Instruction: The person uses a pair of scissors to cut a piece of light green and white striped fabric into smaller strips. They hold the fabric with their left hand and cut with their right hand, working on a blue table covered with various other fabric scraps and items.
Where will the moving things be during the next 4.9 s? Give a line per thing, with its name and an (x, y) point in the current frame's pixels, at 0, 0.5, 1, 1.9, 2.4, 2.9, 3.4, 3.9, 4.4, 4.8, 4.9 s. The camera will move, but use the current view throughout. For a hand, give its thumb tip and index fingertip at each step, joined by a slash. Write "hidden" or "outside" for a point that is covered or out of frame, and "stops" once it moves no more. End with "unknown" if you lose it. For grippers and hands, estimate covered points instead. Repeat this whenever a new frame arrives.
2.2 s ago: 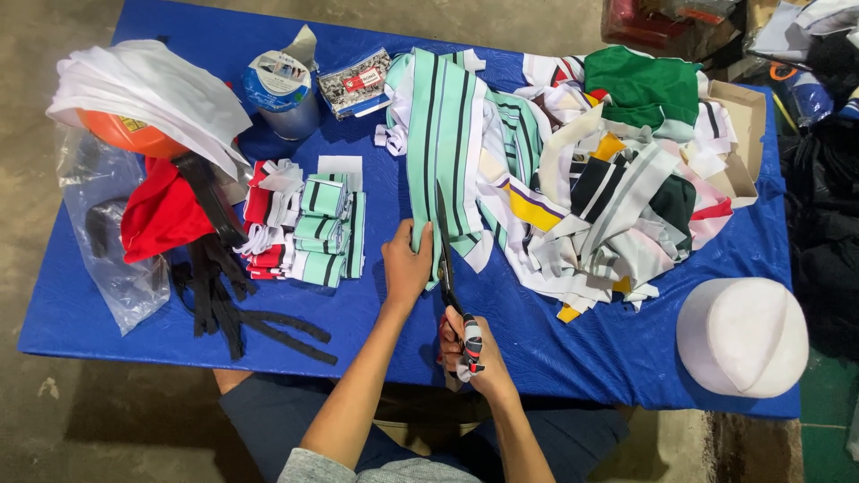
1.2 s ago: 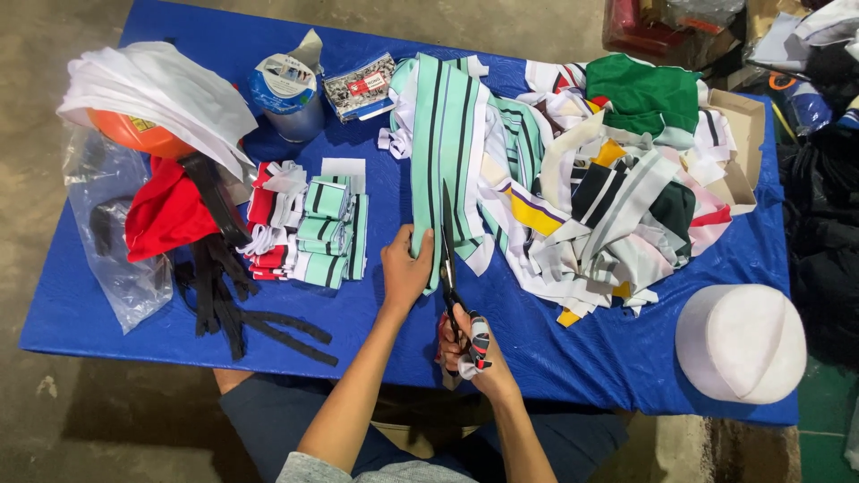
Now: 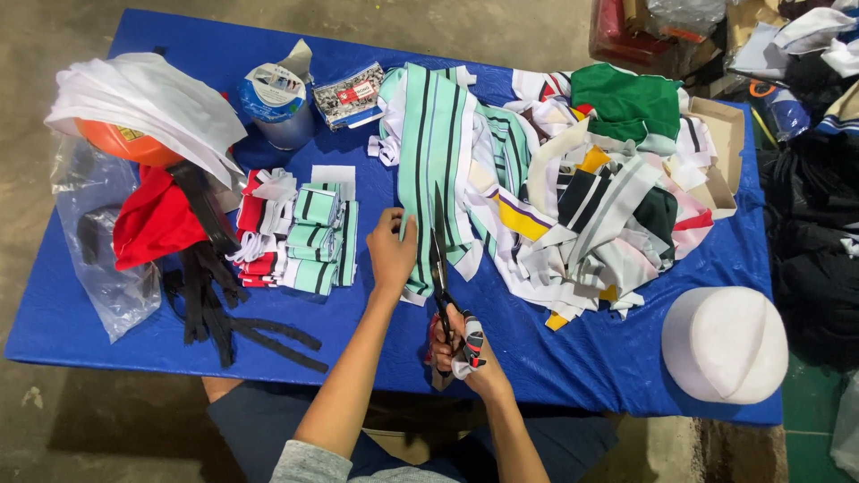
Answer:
left hand: (409, 218)/(407, 216) (417, 230)/(415, 232) (421, 234)/(420, 243) stops
right hand: (453, 313)/(436, 333) (447, 312)/(448, 346) (446, 319)/(445, 352) (453, 333)/(445, 337) (446, 324)/(439, 343) (441, 314)/(442, 349) (441, 315)/(444, 349) (440, 315)/(448, 348) (460, 317)/(445, 337) (457, 315)/(445, 341) (451, 310)/(440, 341)

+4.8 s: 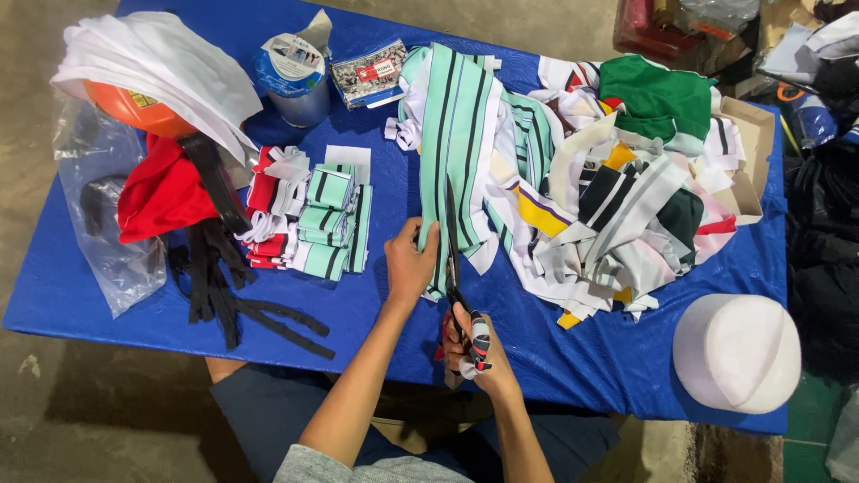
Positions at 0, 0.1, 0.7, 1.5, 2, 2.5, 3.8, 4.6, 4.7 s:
large black scissors with cloth-wrapped handles: (454, 284) (454, 285) (454, 281) (451, 276) (450, 277) (510, 329) (596, 239) (483, 327) (480, 330)
left hand: (432, 225)/(434, 230) (432, 225)/(434, 230) (432, 227)/(434, 233) (433, 228)/(433, 235) (430, 228)/(431, 235) (433, 239)/(442, 205) (436, 272)/(425, 269) (437, 215)/(431, 218) (434, 211)/(431, 215)
right hand: (466, 306)/(451, 331) (461, 300)/(447, 331) (463, 302)/(450, 327) (437, 296)/(439, 330) (442, 293)/(442, 330) (530, 372)/(518, 392) (571, 294)/(572, 297) (485, 358)/(492, 390) (487, 364)/(495, 398)

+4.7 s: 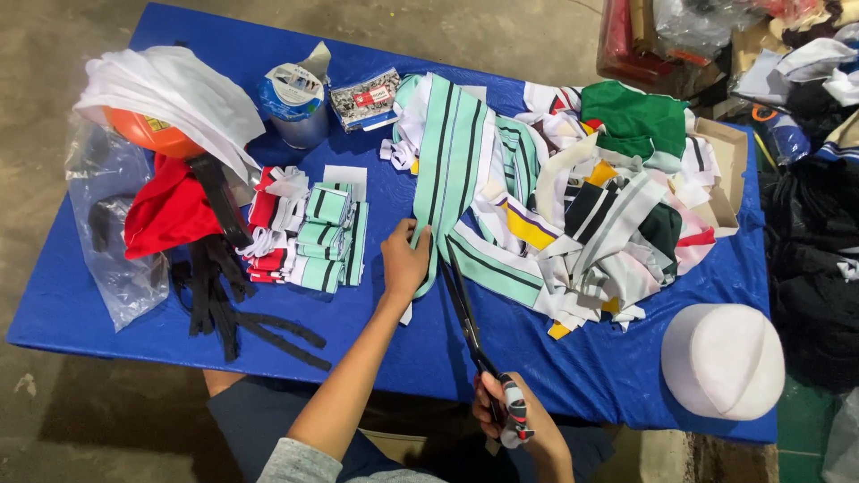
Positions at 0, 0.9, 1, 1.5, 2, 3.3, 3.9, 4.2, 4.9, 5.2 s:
large black scissors with cloth-wrapped handles: (472, 338) (474, 324) (468, 313) (465, 296) (465, 218) (478, 218) (492, 214) (499, 217) (483, 217) (484, 220)
mint green fabric with black stripes and white edge: (448, 180) (451, 181) (451, 181) (451, 180) (452, 161) (451, 146) (453, 141) (453, 141) (449, 143) (448, 147)
left hand: (427, 226)/(425, 230) (441, 225)/(438, 234) (437, 232)/(434, 247) (445, 241)/(444, 251) (440, 164)/(438, 170) (429, 163)/(427, 165) (462, 230)/(477, 221) (478, 265)/(497, 252) (435, 176)/(422, 163) (450, 168)/(442, 178)
right hand: (480, 371)/(488, 405) (497, 362)/(489, 382) (486, 351)/(475, 382) (474, 324)/(466, 358) (477, 231)/(457, 261) (505, 248)/(482, 275) (547, 238)/(507, 261) (554, 237)/(519, 275) (529, 239)/(503, 278) (520, 243)/(499, 278)

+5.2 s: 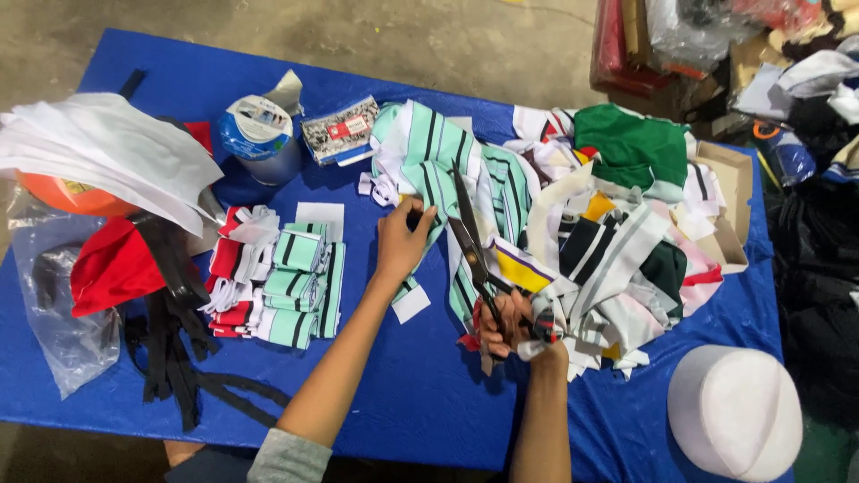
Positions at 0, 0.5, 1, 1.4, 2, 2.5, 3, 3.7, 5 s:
large black scissors with cloth-wrapped handles: (474, 262) (462, 296) (454, 276) (453, 275) (455, 275) (457, 277) (455, 276) (455, 277) (458, 314)
left hand: (435, 207)/(427, 217) (433, 223)/(431, 211) (432, 226)/(419, 203) (430, 226)/(417, 200) (429, 224)/(419, 202) (430, 224)/(420, 203) (428, 225)/(418, 203) (427, 225)/(416, 201) (423, 251)/(416, 224)
right hand: (514, 288)/(491, 326) (479, 341)/(473, 362) (457, 307)/(449, 333) (461, 314)/(453, 338) (507, 328)/(499, 350) (507, 333)/(499, 353) (508, 331)/(501, 351) (510, 338)/(504, 356) (469, 349)/(466, 375)

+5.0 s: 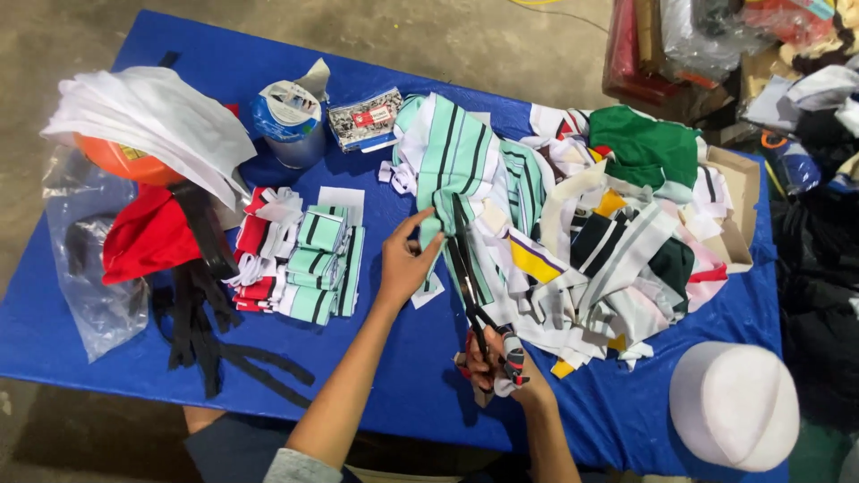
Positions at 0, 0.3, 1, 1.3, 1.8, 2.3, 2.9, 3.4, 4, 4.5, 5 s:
large black scissors with cloth-wrapped handles: (471, 295) (469, 289) (522, 338) (553, 289) (523, 254) (610, 236) (594, 268) (494, 330) (495, 329) (471, 305) (461, 293)
mint green fabric with black stripes and white edge: (450, 185) (448, 182) (448, 190) (446, 190) (448, 191) (457, 208) (445, 200) (445, 201) (449, 198) (452, 179) (447, 176)
left hand: (440, 234)/(434, 209) (437, 232)/(433, 211) (451, 285)/(460, 254) (498, 316)/(504, 294) (393, 274)/(401, 268) (430, 284)/(434, 263) (442, 291)/(418, 226) (437, 262)/(423, 240) (429, 235)/(424, 233) (448, 161)/(440, 151) (452, 160)/(455, 146)
right hand: (481, 328)/(477, 353) (468, 331)/(458, 341) (569, 387)/(555, 402) (535, 335)/(539, 330) (508, 310)/(514, 303) (580, 277)/(593, 282) (552, 294)/(563, 316) (511, 364)/(507, 385) (504, 364)/(503, 378) (496, 354)/(472, 371) (483, 327)/(454, 350)

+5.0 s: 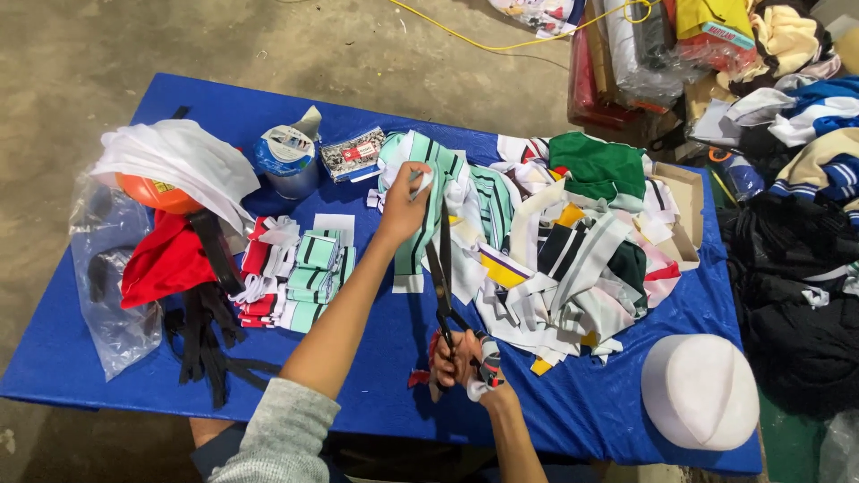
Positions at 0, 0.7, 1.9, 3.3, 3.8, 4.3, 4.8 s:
large black scissors with cloth-wrapped handles: (444, 298) (442, 300) (441, 320) (443, 327) stops
mint green fabric with black stripes and white edge: (425, 196) (426, 204) (431, 214) (431, 214) (432, 212) (423, 207) (423, 207)
left hand: (428, 182)/(429, 170) (423, 233)/(402, 219) (425, 267)/(425, 270) (413, 242)/(419, 267) (410, 235)/(415, 245) (402, 244)/(407, 256) (401, 244)/(411, 245)
right hand: (465, 327)/(441, 351) (449, 332)/(446, 356) (453, 356)/(447, 379) (445, 361)/(449, 389) (446, 359)/(444, 385) (446, 365)/(452, 388) (459, 360)/(459, 385)

